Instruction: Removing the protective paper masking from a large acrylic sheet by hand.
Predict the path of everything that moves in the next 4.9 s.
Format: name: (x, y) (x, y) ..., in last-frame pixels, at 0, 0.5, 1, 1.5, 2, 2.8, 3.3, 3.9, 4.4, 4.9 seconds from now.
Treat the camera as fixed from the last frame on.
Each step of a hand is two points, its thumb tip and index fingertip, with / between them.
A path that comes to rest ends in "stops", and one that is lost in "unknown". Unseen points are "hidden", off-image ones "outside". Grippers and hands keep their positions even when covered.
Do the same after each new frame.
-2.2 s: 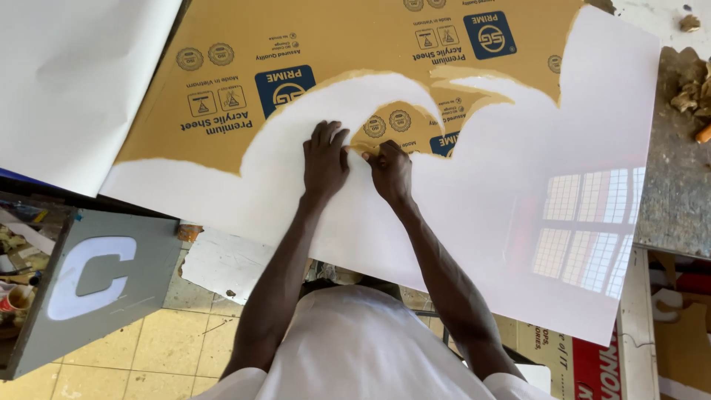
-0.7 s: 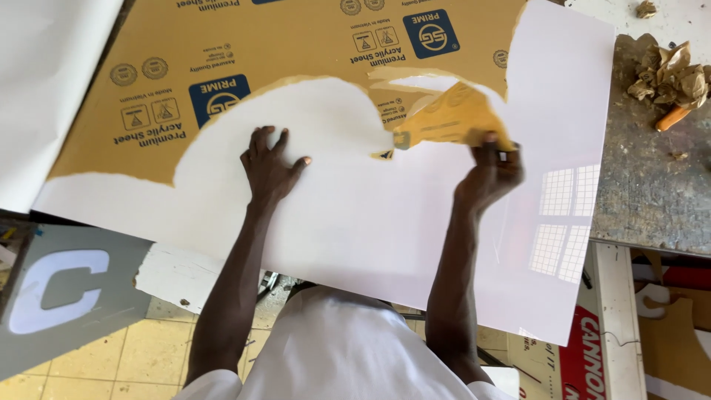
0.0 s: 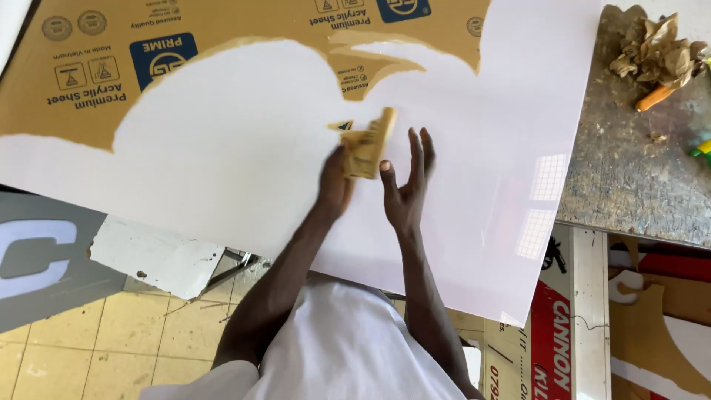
large torn piece of brown masking paper: (366, 148) (396, 161) (365, 155) (349, 142) hidden hidden hidden (361, 136) (357, 131) (365, 136)
left hand: (346, 138)/(353, 127) (318, 132)/(323, 125) (322, 120)/(322, 128) (329, 118)/(330, 121) (329, 110)/(334, 114) (333, 111)/(338, 113) (344, 118)/(347, 120) (330, 121)/(337, 121) (322, 99)/(329, 98) (325, 120)/(329, 123)
right hand: (381, 158)/(403, 132) (416, 131)/(396, 146) (353, 132)/(359, 138) (334, 131)/(345, 123) (359, 121)/(357, 117) (355, 119)/(349, 119) (373, 119)/(369, 115) (348, 122)/(354, 115) (338, 122)/(340, 121) (361, 131)/(362, 117)

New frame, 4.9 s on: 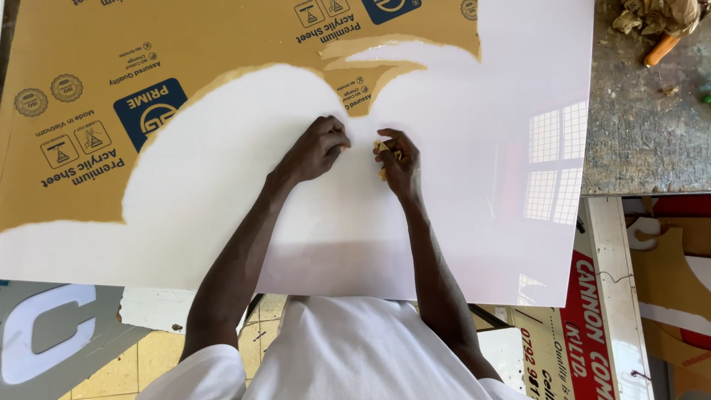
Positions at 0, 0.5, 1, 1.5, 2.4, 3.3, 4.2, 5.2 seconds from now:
left hand: (341, 147)/(346, 149) (337, 152)/(339, 154) (331, 152)/(334, 155) (329, 152)/(323, 151) (370, 152)/(371, 154) (332, 127)/(333, 122) (338, 132)/(340, 126) (341, 132)/(342, 129)
right hand: (381, 151)/(378, 136) (386, 159)/(377, 145) (383, 157)/(374, 145) (385, 155)/(378, 143) (401, 150)/(380, 146) (472, 140)/(480, 127) (351, 121)/(357, 126) (355, 113)/(359, 118)

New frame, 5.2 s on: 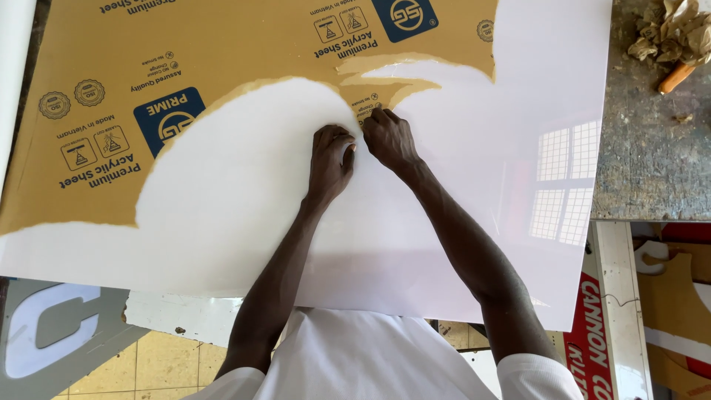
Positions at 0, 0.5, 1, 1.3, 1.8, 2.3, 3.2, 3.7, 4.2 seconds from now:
left hand: (353, 146)/(354, 142) (354, 145)/(354, 142) (355, 145)/(355, 143) (354, 145)/(354, 142) (363, 128)/(365, 129) (356, 129)/(363, 123) stops

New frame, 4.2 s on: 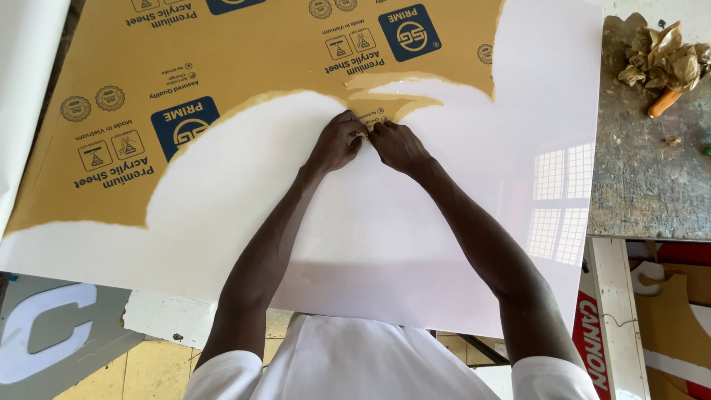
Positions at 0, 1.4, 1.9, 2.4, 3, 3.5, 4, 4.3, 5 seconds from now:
torn strip of brown masking paper: (370, 119) (381, 121) (376, 117) (377, 115) (376, 117) (378, 119) (376, 118) (382, 116) (391, 111)
left hand: (362, 138)/(368, 135) (371, 130)/(371, 132) (364, 116)/(366, 117) (366, 119)/(366, 120) (369, 130)/(373, 115) (375, 129)/(374, 122) (373, 129)/(373, 123) (377, 131)/(380, 121) (390, 117)/(387, 118)
right hand: (378, 140)/(382, 144) (400, 143)/(395, 127) (388, 143)/(388, 139) (385, 140)/(389, 143) (384, 135)/(391, 142) (387, 140)/(386, 140) (384, 141)/(388, 136) (393, 128)/(393, 129) (406, 115)/(404, 116)

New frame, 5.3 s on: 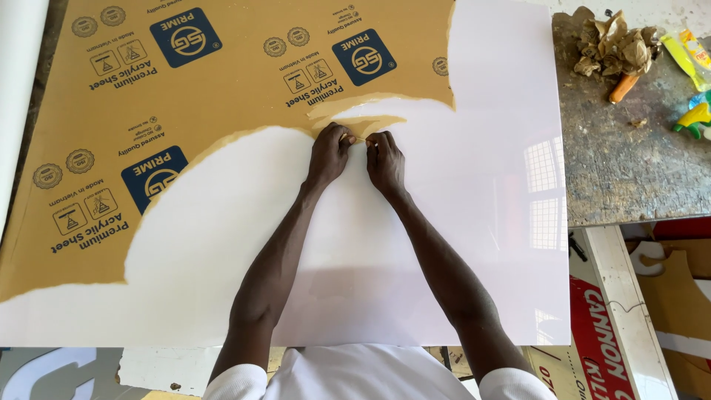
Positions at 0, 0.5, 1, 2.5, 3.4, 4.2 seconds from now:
torn strip of brown masking paper: (358, 134) (349, 134) (356, 133) (214, 129) (347, 163) (323, 170)
small curl of brown masking paper: hidden hidden hidden (274, 117) (274, 117) (260, 150)
left hand: (354, 136)/(351, 137) (349, 132)/(349, 134) (359, 142)/(354, 127) (185, 127)/(199, 131) (297, 130)/(277, 126) (268, 154)/(266, 153)
right hand: (370, 140)/(370, 141) (357, 134)/(355, 132) (373, 127)/(367, 121) (378, 131)/(374, 127) (357, 145)/(340, 157) (326, 151)/(325, 136)

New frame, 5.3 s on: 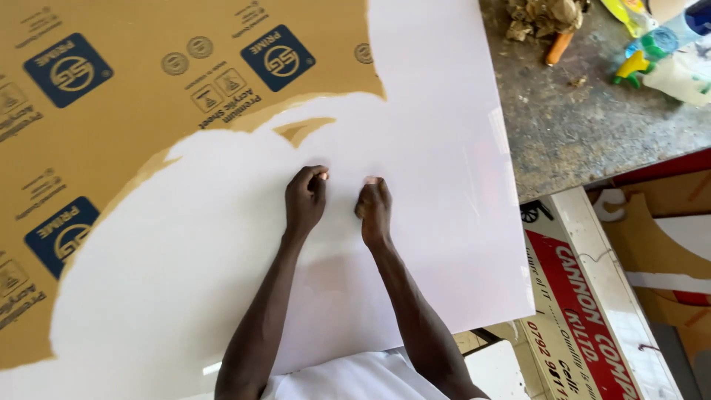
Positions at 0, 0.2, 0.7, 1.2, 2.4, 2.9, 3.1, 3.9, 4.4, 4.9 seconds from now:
left hand: (320, 174)/(326, 170) (322, 177)/(328, 174) (312, 172)/(315, 167) (284, 157)/(282, 146) (272, 161)/(275, 148) (274, 160)/(277, 150) stops
right hand: (366, 181)/(364, 189) (351, 203)/(354, 174) (378, 169)/(373, 159) (343, 128)/(341, 124) (298, 183)/(295, 158) (295, 175)/(293, 150) (301, 157)/(302, 134) (305, 147)/(306, 146) (295, 147)/(291, 139) (294, 131)/(296, 134)

